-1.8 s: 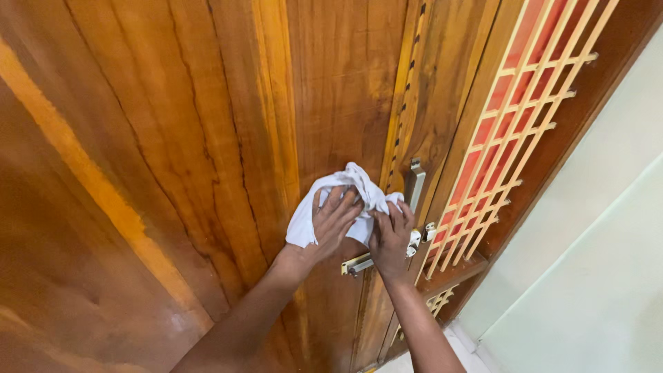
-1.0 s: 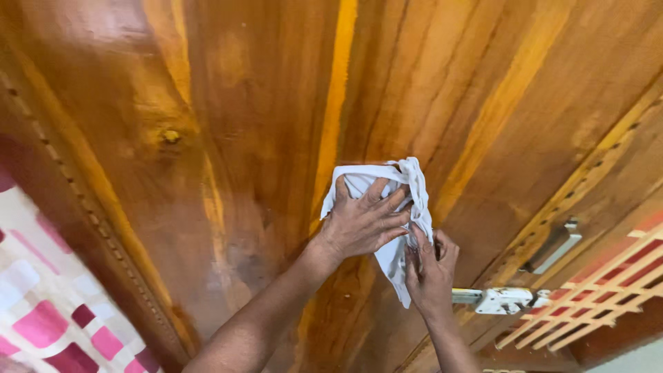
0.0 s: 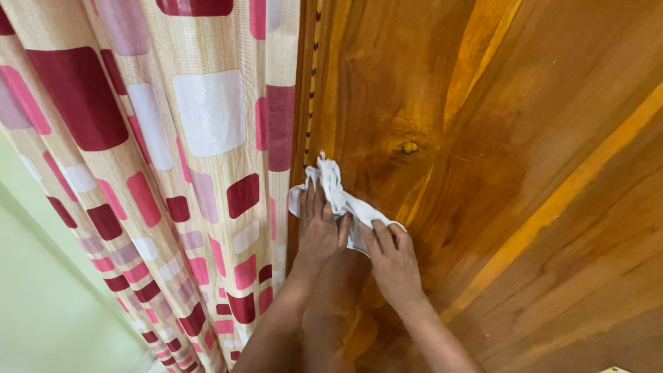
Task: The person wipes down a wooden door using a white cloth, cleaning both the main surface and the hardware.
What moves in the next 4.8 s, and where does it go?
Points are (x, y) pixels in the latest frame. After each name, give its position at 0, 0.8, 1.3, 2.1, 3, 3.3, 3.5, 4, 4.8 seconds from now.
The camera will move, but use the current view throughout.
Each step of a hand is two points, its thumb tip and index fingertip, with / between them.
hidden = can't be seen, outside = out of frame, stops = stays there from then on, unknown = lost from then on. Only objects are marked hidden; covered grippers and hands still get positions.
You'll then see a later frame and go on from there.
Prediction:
white cloth: (342, 204) (422, 245) (523, 320) (562, 368) (341, 277) (347, 298) (356, 307) (478, 339) outside
left hand: (348, 215)/(330, 192) (416, 259)/(410, 234) (515, 341)/(510, 322) outside/(545, 367) (353, 295)/(335, 266) (344, 310)/(330, 285) (345, 310)/(341, 300) (444, 341)/(462, 334) outside
right hand: (379, 250)/(365, 224) (459, 279)/(454, 262) (574, 367)/(577, 352) outside (370, 324)/(364, 299) (363, 334)/(359, 314) (381, 340)/(373, 316) outside/(513, 352) outside

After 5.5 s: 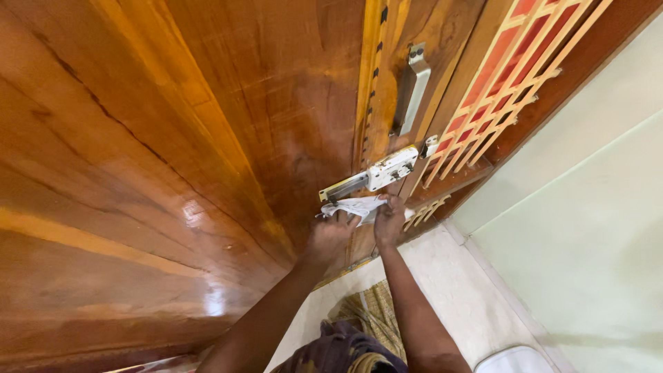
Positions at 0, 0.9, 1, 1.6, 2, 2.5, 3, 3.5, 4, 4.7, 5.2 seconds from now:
white cloth: (358, 207) (297, 222) (293, 221) (206, 253) (181, 304) (131, 349) (105, 353) (137, 359) outside outside hidden
left hand: (339, 229)/(354, 215) (271, 234)/(265, 221) (269, 236)/(263, 227) (176, 273)/(164, 270) (157, 316)/(149, 320) (108, 357)/(97, 358) (78, 364)/(68, 367) outside/(73, 362) outside outside unknown
right hand: (387, 204)/(384, 198) (323, 207)/(317, 194) (310, 211)/(302, 198) (243, 238)/(224, 231) (218, 283)/(194, 283) (173, 335)/(134, 337) (132, 339)/(99, 340) (166, 322)/(163, 318) (14, 271)/outside outside unknown

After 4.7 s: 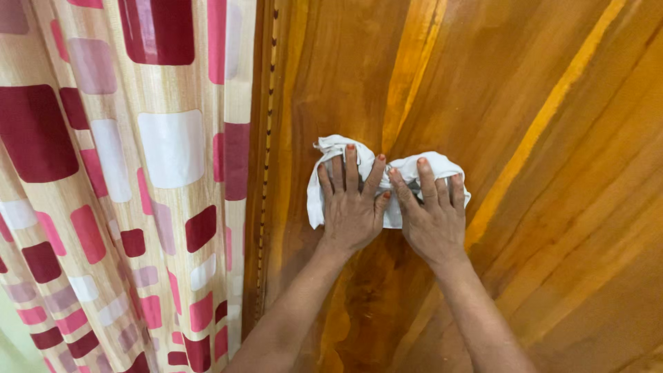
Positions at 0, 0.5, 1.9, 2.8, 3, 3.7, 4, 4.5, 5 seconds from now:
white cloth: (385, 178) (339, 77) outside outside outside outside outside outside outside
left hand: (389, 191)/(382, 156) (345, 92)/(334, 40) outside outside outside outside outside outside outside
right hand: (403, 195)/(391, 171) (357, 92)/(342, 53) outside outside outside outside outside outside outside

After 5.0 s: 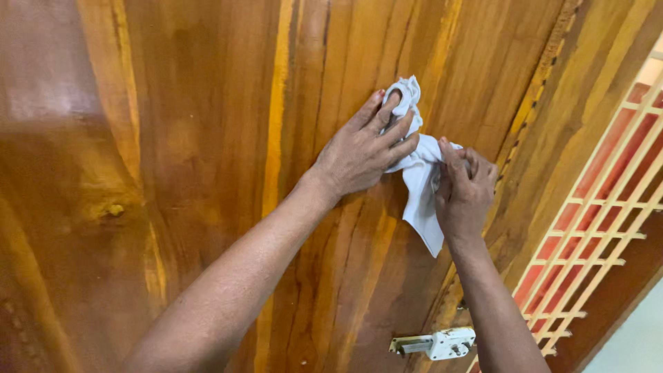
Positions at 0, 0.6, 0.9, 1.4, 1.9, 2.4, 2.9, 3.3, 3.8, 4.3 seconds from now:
white cloth: (420, 161) (279, 228) (323, 225) (426, 235) (325, 189) (100, 209) outside outside (119, 256) outside
left hand: (387, 153)/(413, 133) (273, 254)/(264, 210) (320, 255)/(318, 198) (395, 261)/(415, 236) (294, 196)/(301, 182) (33, 198)/(48, 187) outside outside (70, 294)/(80, 271) outside
right hand: (446, 172)/(439, 145) (305, 255)/(290, 230) (359, 245)/(347, 230) (451, 260)/(446, 242) (364, 206)/(349, 184) (174, 231)/(129, 209) (21, 321)/outside outside (163, 239)/(141, 234) outside/(285, 371)

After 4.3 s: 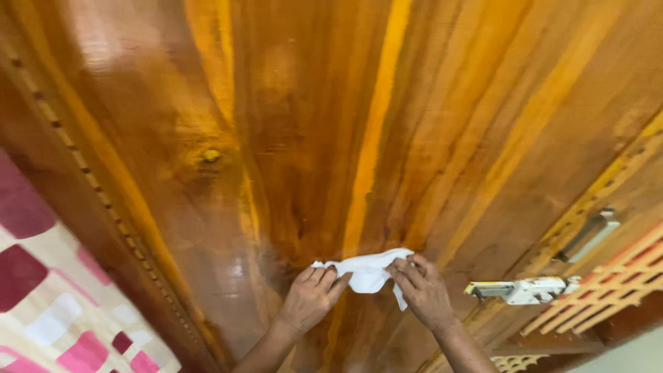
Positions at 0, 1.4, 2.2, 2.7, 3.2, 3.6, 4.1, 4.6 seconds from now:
white cloth: (367, 270) (513, 238) (426, 278) (371, 263) (321, 303) (236, 303) (256, 341) (317, 284)
left hand: (334, 286)/(347, 268) (486, 251)/(500, 237) (401, 283)/(402, 279) (339, 275)/(351, 262) (283, 319)/(296, 307) (197, 322)/(208, 304) (226, 364)/(229, 356) (276, 312)/(285, 297)
right hand: (401, 280)/(389, 264) (539, 245)/(534, 233) (451, 296)/(435, 278) (395, 277)/(385, 269) (358, 312)/(339, 303) (276, 312)/(258, 300) (292, 357)/(274, 345) (350, 289)/(329, 284)

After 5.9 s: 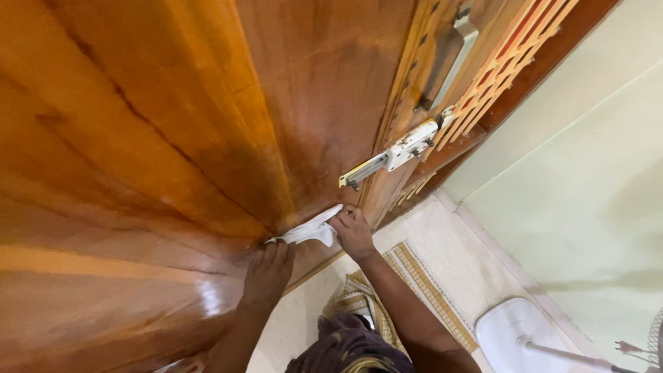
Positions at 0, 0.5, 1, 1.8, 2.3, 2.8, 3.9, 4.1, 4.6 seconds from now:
white cloth: (313, 228) (380, 194) (390, 179) (340, 202) (342, 191) (328, 188) (332, 190) (334, 195) (328, 245)
left hand: (286, 259)/(288, 243) (371, 231)/(376, 205) (353, 224)/(352, 197) (306, 238)/(307, 207) (181, 261)/(191, 243) (189, 266)/(204, 250) (194, 279)/(210, 265) (193, 282)/(209, 269) (204, 277)/(210, 258)
right hand: (336, 228)/(328, 219) (381, 197)/(392, 181) (401, 173)/(415, 161) (353, 196)/(368, 184) (350, 182)/(354, 168) (338, 171)/(345, 159) (342, 180)/(346, 165) (345, 185)/(351, 174) (332, 235)/(336, 224)

